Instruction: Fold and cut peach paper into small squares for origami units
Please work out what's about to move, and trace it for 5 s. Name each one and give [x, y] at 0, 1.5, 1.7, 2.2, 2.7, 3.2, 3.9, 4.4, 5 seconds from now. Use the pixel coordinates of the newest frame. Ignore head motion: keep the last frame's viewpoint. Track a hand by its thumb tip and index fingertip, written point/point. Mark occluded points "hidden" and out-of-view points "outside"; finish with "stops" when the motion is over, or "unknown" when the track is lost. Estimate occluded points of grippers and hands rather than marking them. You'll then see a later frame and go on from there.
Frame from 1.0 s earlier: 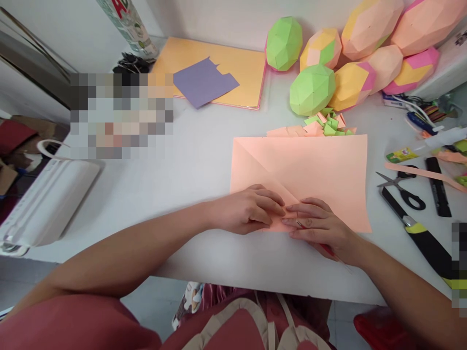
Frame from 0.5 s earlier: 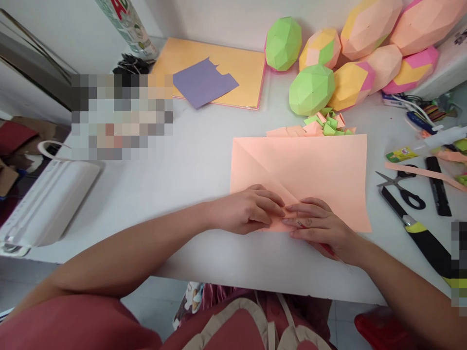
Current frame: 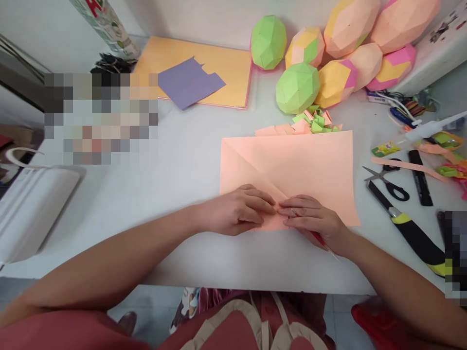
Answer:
thin red pen: [320, 240] [320, 241] [320, 241] [321, 241] [323, 242] [324, 244] [324, 243] [359, 246] [337, 249]
left hand: [263, 224]/[258, 233] [263, 224]/[258, 233] [262, 224]/[259, 234] [264, 225]/[258, 234] [264, 224]/[259, 232] [263, 223]/[266, 233] [263, 224]/[268, 237] [260, 226]/[275, 235] [267, 230]/[279, 236]
right hand: [296, 225]/[283, 225] [296, 225]/[283, 226] [296, 225]/[283, 226] [294, 225]/[284, 226] [297, 226]/[285, 226] [295, 227]/[285, 227] [296, 228]/[284, 227] [327, 227]/[299, 218] [304, 232]/[310, 241]

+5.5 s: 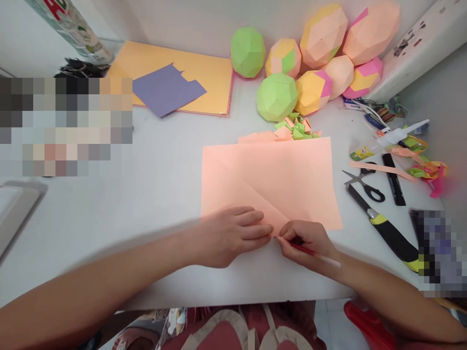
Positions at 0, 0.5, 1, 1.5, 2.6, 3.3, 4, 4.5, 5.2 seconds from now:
large peach paper sheet: [269, 187] [269, 187] [269, 187] [269, 187] [269, 187] [272, 205] [291, 260] [289, 256] [289, 251]
thin red pen: [309, 252] [308, 251] [309, 252] [304, 254] [298, 262] [356, 233] hidden hidden hidden
small peach paper square: [266, 224] [266, 224] [266, 224] [266, 224] [257, 230] [324, 186] [363, 167] [338, 154] hidden
left hand: [251, 242]/[270, 242] [250, 240]/[270, 243] [251, 241]/[271, 242] [247, 227]/[264, 229] [232, 199]/[245, 178] [231, 199]/[245, 182] [237, 243]/[254, 239] [237, 240]/[250, 237] [238, 237]/[249, 231]
right hand: [280, 239]/[288, 248] [280, 239]/[288, 249] [280, 240]/[288, 250] [285, 229]/[269, 230] [275, 236]/[265, 236] [348, 208]/[337, 197] [377, 173]/[379, 167] [362, 156]/[357, 158] [367, 166]/[348, 150]

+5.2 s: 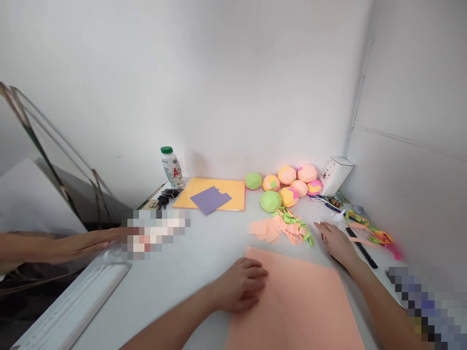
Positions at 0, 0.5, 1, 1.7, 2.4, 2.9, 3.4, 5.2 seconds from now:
large peach paper sheet: [292, 299] [292, 301] [296, 291] [295, 295] [290, 303] [299, 300] [324, 291] [251, 295]
left hand: [256, 301]/[263, 294] [256, 298]/[263, 295] [257, 296]/[265, 284] [259, 288]/[261, 288] [240, 242]/[245, 252] [237, 337]/[256, 287] [213, 246]/[250, 252] outside/[211, 326]
right hand: [327, 235]/[314, 226] [305, 244]/[308, 218] [291, 337]/[278, 292] [277, 342]/[269, 336] outside [293, 343]/outside [372, 296]/[355, 291] [292, 346]/[277, 333]

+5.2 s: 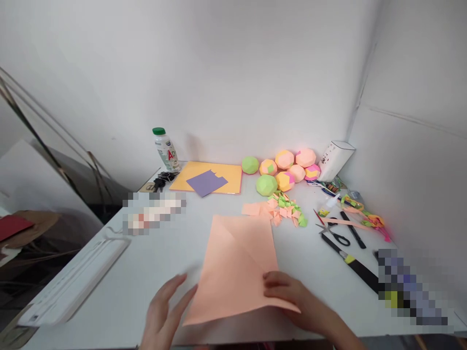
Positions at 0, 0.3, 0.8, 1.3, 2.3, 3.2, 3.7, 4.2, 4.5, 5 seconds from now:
large peach paper sheet: [242, 267] [249, 263] [259, 254] [259, 257] [258, 254] stops
left hand: [210, 341]/[202, 290] [218, 277]/[217, 277] [224, 286]/[210, 258] [222, 288]/[215, 261] [258, 344]/[255, 305] [252, 337]/[252, 305] [247, 336]/[252, 307] [248, 334]/[244, 302] [223, 310]/[225, 301] [213, 287]/[220, 285]
right hand: [276, 309]/[264, 298] [283, 266]/[281, 278] [293, 264]/[304, 280] [267, 266]/[254, 260] [255, 272]/[241, 270] [258, 270]/[241, 270] stops

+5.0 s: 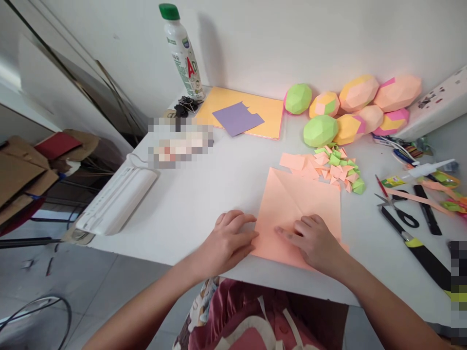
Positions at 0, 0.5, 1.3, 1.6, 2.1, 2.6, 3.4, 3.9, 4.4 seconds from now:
large peach paper sheet: [300, 220] [301, 222] [302, 221] [305, 220] [306, 224] [305, 224] [301, 230] [299, 228] [297, 225]
left hand: [251, 241]/[257, 239] [255, 246]/[260, 241] [257, 245]/[259, 241] [257, 244]/[259, 240] [257, 244]/[260, 241] [254, 246]/[259, 242] [281, 266]/[275, 268] [283, 263]/[297, 263] [300, 268]/[308, 270]
right hand: [302, 234]/[277, 228] [302, 235]/[276, 227] [302, 236]/[278, 228] [296, 239]/[280, 233] [263, 270]/[259, 255] [271, 267]/[264, 261] [352, 269]/[345, 261] [348, 274]/[337, 264] [346, 273]/[336, 265]

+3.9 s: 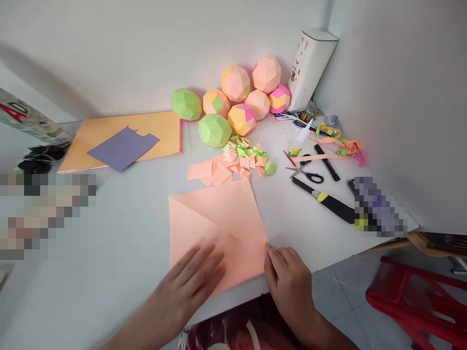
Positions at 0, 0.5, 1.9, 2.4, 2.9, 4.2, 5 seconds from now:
left hand: [202, 284]/[223, 272] [221, 279]/[237, 273] [229, 310]/[250, 282] [228, 322]/[251, 286] [207, 317]/[219, 298] [169, 334]/[184, 317] [163, 335]/[184, 315]
right hand: [272, 255]/[264, 249] [270, 255]/[265, 250] [279, 265]/[283, 246] [270, 265]/[274, 237] [255, 283]/[243, 287] [272, 282]/[259, 280] [277, 280]/[262, 266]

